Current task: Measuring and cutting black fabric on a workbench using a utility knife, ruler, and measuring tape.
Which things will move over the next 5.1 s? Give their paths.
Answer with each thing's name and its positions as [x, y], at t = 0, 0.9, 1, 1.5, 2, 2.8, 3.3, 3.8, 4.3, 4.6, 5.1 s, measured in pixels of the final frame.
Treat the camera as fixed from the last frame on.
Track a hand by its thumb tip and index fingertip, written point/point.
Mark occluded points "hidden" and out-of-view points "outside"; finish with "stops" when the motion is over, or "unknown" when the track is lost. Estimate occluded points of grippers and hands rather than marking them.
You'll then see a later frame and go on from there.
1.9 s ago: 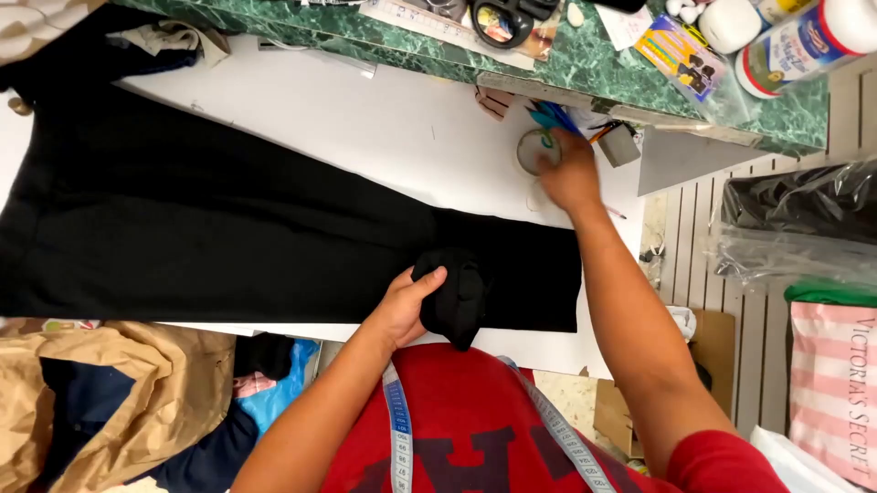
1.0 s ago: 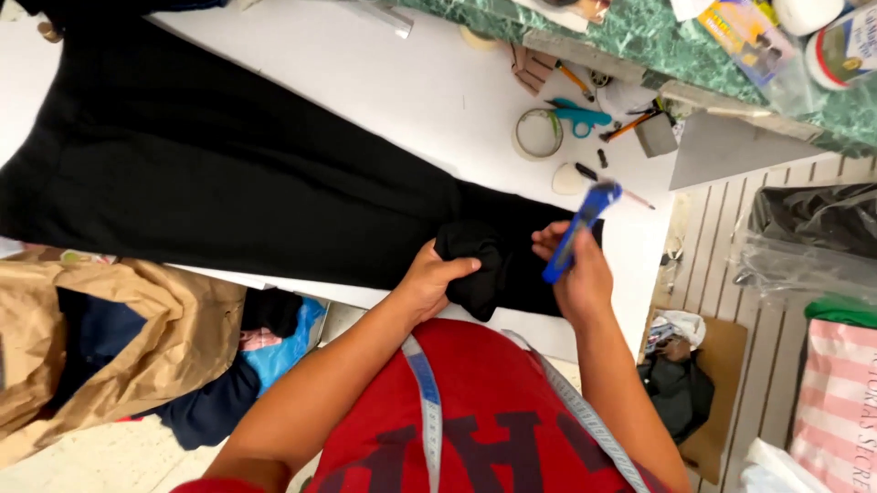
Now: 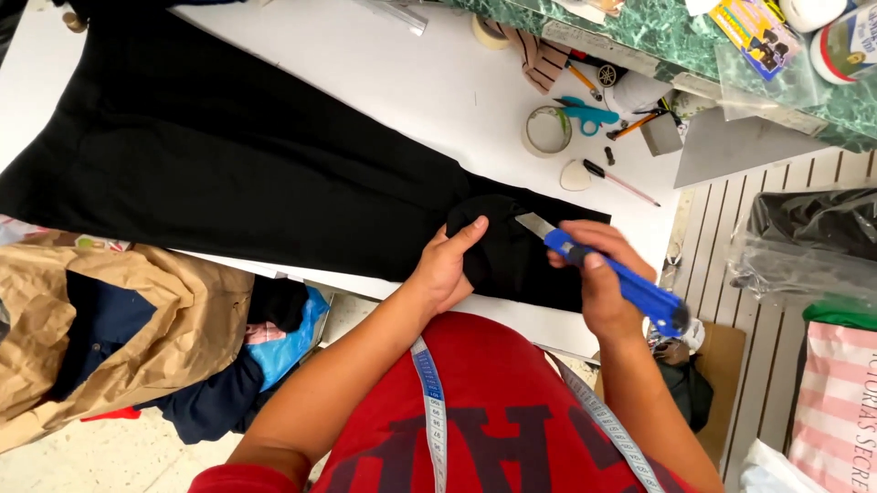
black trousers: [274, 167] [292, 162] [286, 164] [280, 164] [275, 161] [276, 169] [276, 171] [276, 165] [282, 169] [284, 169] [283, 178]
blue utility knife: [610, 274] [596, 320] [592, 318] [607, 300] [567, 256] [547, 279] [635, 346] [590, 333] [635, 333] [645, 307] [530, 267]
left hand: [486, 226]/[495, 208] [482, 209]/[510, 201] [480, 210]/[511, 200] [490, 219]/[502, 195] [474, 220]/[439, 214] [459, 242]/[455, 249] [478, 239]/[476, 257] [497, 252]/[493, 264] [471, 286]/[466, 288] [464, 261]/[455, 268] [471, 259]/[459, 265]
right hand: [592, 255]/[574, 236] [549, 274]/[551, 258] [549, 274]/[550, 257] [563, 266]/[547, 251] [514, 222]/[539, 213] [496, 233]/[513, 217] [569, 299]/[541, 305] [519, 269]/[536, 270] [569, 281]/[574, 277] [599, 248]/[591, 239] [509, 203]/[525, 217]

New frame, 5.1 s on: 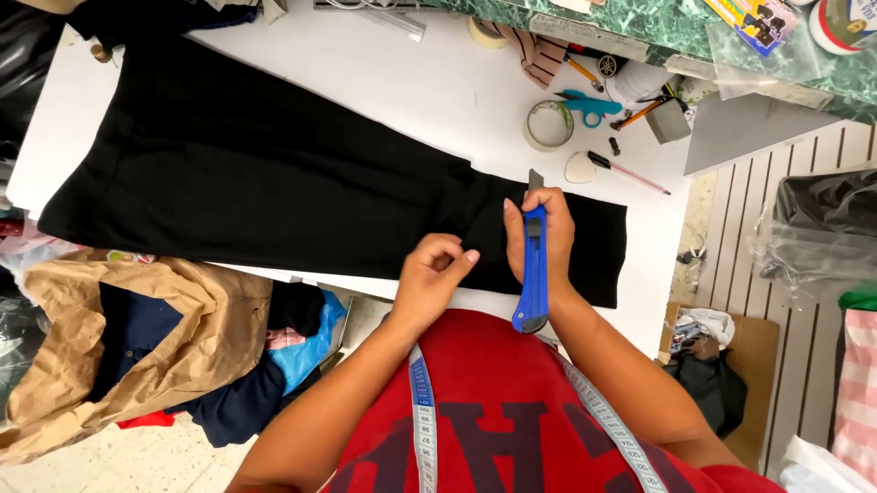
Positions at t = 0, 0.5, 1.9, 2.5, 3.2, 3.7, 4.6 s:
blue utility knife: [533, 260] [605, 226] [545, 260] [568, 337] [593, 317] [609, 329] [568, 268]
left hand: [476, 255]/[464, 261] [460, 243]/[458, 235] [434, 242]/[442, 270] [471, 249]/[471, 265] [462, 279]/[457, 295] [455, 284]/[453, 292] [455, 270]/[445, 273]
right hand: [510, 198]/[526, 210] [548, 173]/[565, 186] [513, 187]/[528, 201] [494, 296]/[487, 280] [512, 280]/[522, 278] [537, 285]/[550, 283] [496, 248]/[536, 210]

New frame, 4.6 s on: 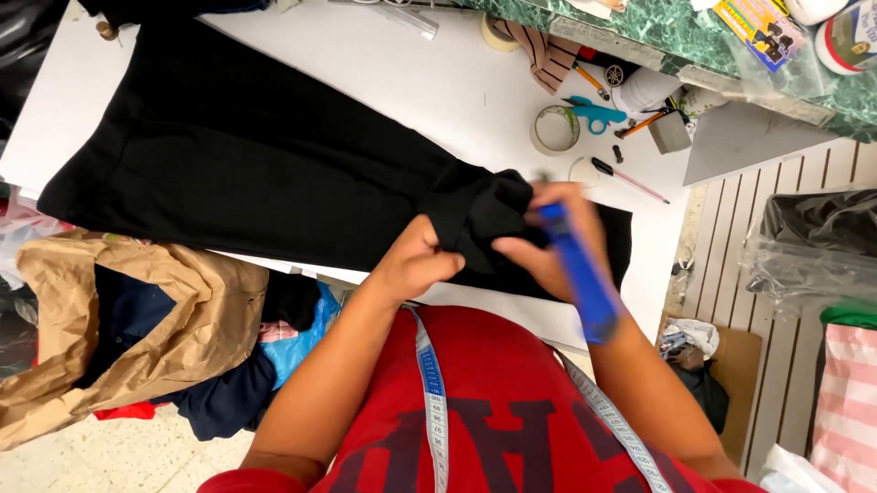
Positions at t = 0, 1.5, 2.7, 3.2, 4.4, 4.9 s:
black trousers: [299, 167] [334, 171] [306, 158] [322, 167] [326, 151] [314, 146]
blue utility knife: [575, 264] [588, 278] [501, 273] [538, 293] [617, 308] [620, 300]
left hand: [462, 263]/[452, 265] [505, 217]/[507, 221] [461, 182]/[459, 195] [497, 237]/[483, 241] [472, 233]/[469, 238] [452, 253]/[459, 247]
right hand: [505, 243]/[545, 206] [536, 230]/[567, 224] [477, 234]/[523, 220] [522, 237]/[543, 245] [552, 248]/[577, 242] [549, 251]/[563, 249]

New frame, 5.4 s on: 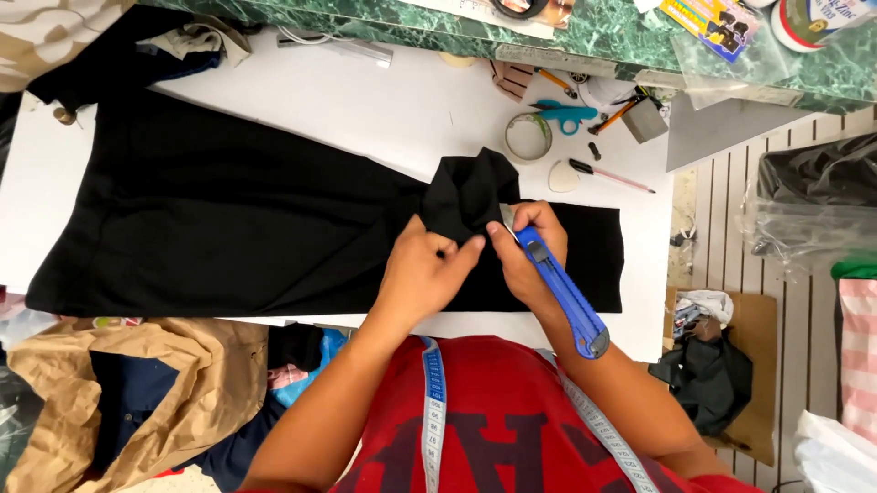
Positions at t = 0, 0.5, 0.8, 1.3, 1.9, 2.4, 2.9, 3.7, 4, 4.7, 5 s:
black trousers: [281, 222] [275, 222] [275, 221] [273, 220] [269, 219] [270, 220] [269, 222] [283, 219] [253, 212] [255, 216] [262, 215]
blue utility knife: [559, 288] [534, 298] [518, 313] [549, 309] [583, 353] [597, 367] [572, 274] [502, 319] [590, 338] [554, 278] [569, 268]
left hand: [477, 245]/[455, 275] [439, 234]/[453, 257] [478, 226]/[478, 284] [467, 239]/[448, 263] [454, 284]/[455, 299] [425, 309]/[426, 325] [514, 345]/[516, 317] [319, 236]/[307, 204] [275, 214]/[256, 182] [470, 288]/[483, 283] [277, 260]/[281, 252]
right hand: [497, 222]/[521, 232] [493, 223]/[510, 239] [483, 230]/[505, 251] [499, 224]/[524, 248] [511, 296]/[528, 292] [522, 307]/[540, 301] [554, 211]/[569, 219] [476, 312]/[476, 289] [535, 332]/[546, 318] [544, 260]/[568, 252] [530, 251]/[556, 241]

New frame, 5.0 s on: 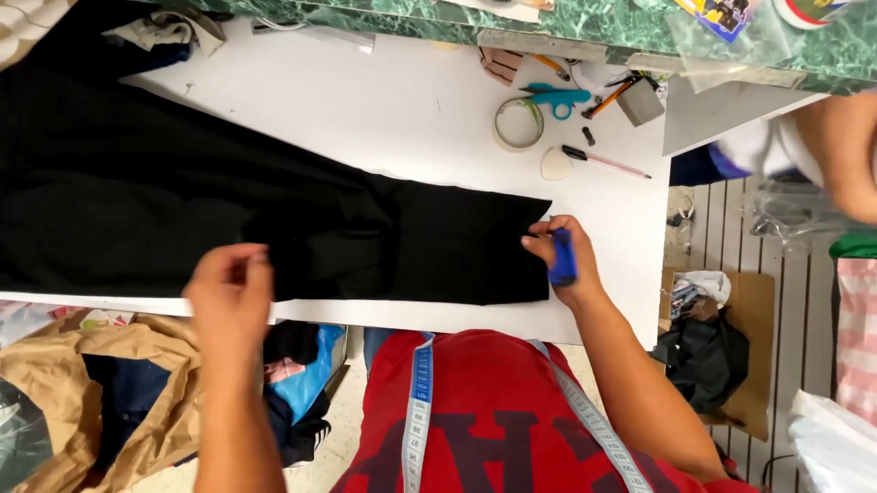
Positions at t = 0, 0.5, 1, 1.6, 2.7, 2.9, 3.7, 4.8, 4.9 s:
black trousers: [240, 212] [219, 206] [213, 206] [210, 208] stops
blue utility knife: [562, 256] [501, 272] [537, 224] [557, 297] [568, 319] [556, 276] [570, 272] [509, 287] [515, 278]
left hand: [258, 259]/[262, 250] [420, 224]/[433, 219] [365, 223]/[401, 207] [437, 253]/[442, 217] [404, 245]/[424, 222] [422, 250]/[420, 216] [468, 250]/[465, 224] [447, 227]/[424, 206] [436, 246]/[392, 231]
right hand: [521, 240]/[548, 229] [500, 248]/[522, 231] [459, 224]/[447, 232] [485, 262]/[471, 243] [475, 301]/[474, 300] [472, 260]/[469, 258] [488, 265]/[485, 263] [455, 248]/[473, 241] [459, 230]/[477, 232]

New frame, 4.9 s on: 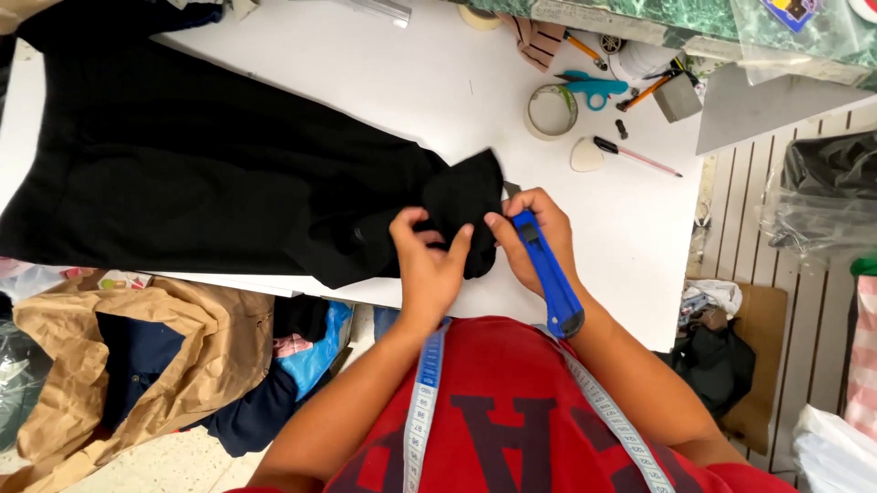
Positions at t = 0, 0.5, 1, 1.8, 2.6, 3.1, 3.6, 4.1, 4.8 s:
blue utility knife: [545, 267] [535, 291] [577, 283] [620, 340] [612, 335] [561, 254] [533, 252] [542, 255] [532, 271]
left hand: [466, 229]/[421, 211] [476, 247]/[470, 271] [448, 230]/[442, 253] [456, 224]/[469, 251] [450, 281]/[448, 296] [430, 269]/[422, 276] [418, 252]/[400, 197] [436, 257]/[413, 265] [464, 243]/[475, 242]
right hand: [491, 214]/[510, 217] [492, 227]/[510, 234] [519, 218]/[541, 228] [549, 260]/[541, 253] [528, 269]/[536, 266] [507, 218]/[518, 211] [491, 233]/[497, 194] [503, 225]/[497, 201] [499, 211]/[520, 210]

